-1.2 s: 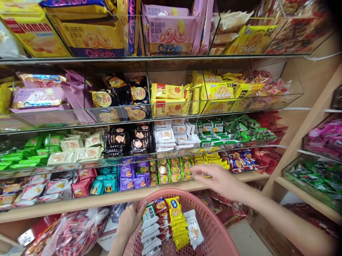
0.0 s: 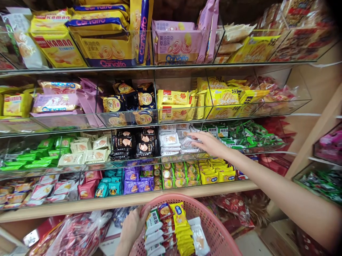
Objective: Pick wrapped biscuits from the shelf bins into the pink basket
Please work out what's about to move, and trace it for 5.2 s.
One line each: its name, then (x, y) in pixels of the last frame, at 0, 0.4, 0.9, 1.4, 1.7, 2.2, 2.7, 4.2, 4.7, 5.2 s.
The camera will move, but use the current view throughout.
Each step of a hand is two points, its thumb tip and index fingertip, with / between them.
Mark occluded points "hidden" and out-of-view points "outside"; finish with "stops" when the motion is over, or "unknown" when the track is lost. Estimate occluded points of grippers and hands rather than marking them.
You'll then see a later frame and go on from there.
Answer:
pink plastic basket: (181, 237) (183, 248) (181, 252) (182, 253) (182, 253) (183, 254) (183, 254) (179, 234) (181, 228) (181, 228)
white wrapped biscuit: (191, 139) (200, 187) (199, 226) (197, 228) (197, 227) (195, 224) stops
right hand: (192, 142)/(187, 135) (206, 188)/(203, 173) (202, 224)/(198, 217) (202, 227)/(198, 218) (205, 229)/(202, 219) outside outside (208, 247)/(206, 248) (193, 152)/(191, 150) (189, 150)/(185, 146)

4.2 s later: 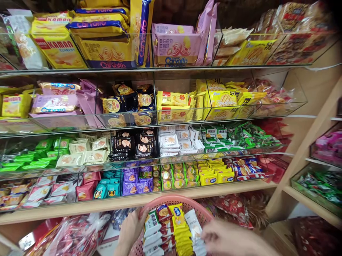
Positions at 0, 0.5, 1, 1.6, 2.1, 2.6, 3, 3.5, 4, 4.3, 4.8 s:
pink plastic basket: (177, 236) (179, 230) (180, 230) (182, 245) (181, 248) (181, 247) (180, 248) (182, 243) (179, 233) (180, 230) (180, 227)
white wrapped biscuit: hidden hidden (187, 146) (201, 147) (197, 224) (192, 220) stops
right hand: (207, 249)/(205, 249) (192, 153)/(190, 151) (187, 151)/(184, 147) (202, 154)/(196, 145) (200, 220)/(197, 213) (194, 220)/(192, 217) (199, 223)/(198, 224) outside unknown

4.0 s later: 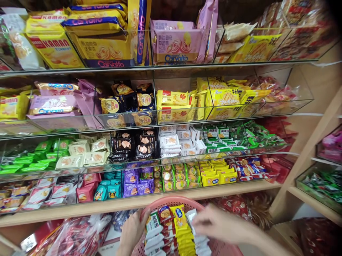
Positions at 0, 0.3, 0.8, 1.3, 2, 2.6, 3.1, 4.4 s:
pink plastic basket: (182, 235) (182, 232) (182, 229) (183, 230) (183, 245) (184, 252) stops
white wrapped biscuit: hidden hidden hidden (169, 140) (175, 142) (199, 222) (193, 220) (195, 224)

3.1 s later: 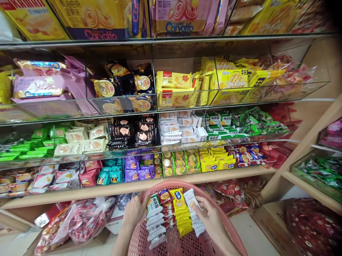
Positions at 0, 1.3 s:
right hand: (193, 204)/(193, 200) (197, 231)/(192, 233)

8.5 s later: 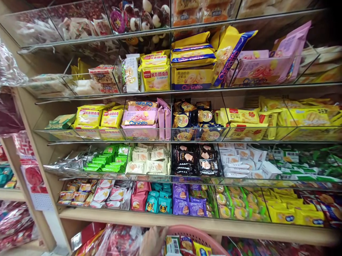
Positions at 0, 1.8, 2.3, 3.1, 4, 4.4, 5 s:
pink plastic basket: (190, 245) outside outside outside outside outside outside
black wrapped biscuit: hidden (187, 159) (220, 133) outside outside outside outside

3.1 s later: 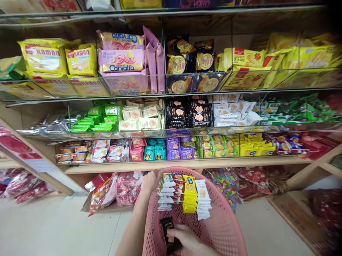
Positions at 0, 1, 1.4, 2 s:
black wrapped biscuit: (169, 233) (190, 233) (195, 234) (202, 236)
right hand: (166, 232)/(169, 232) (189, 233)/(190, 231) unknown

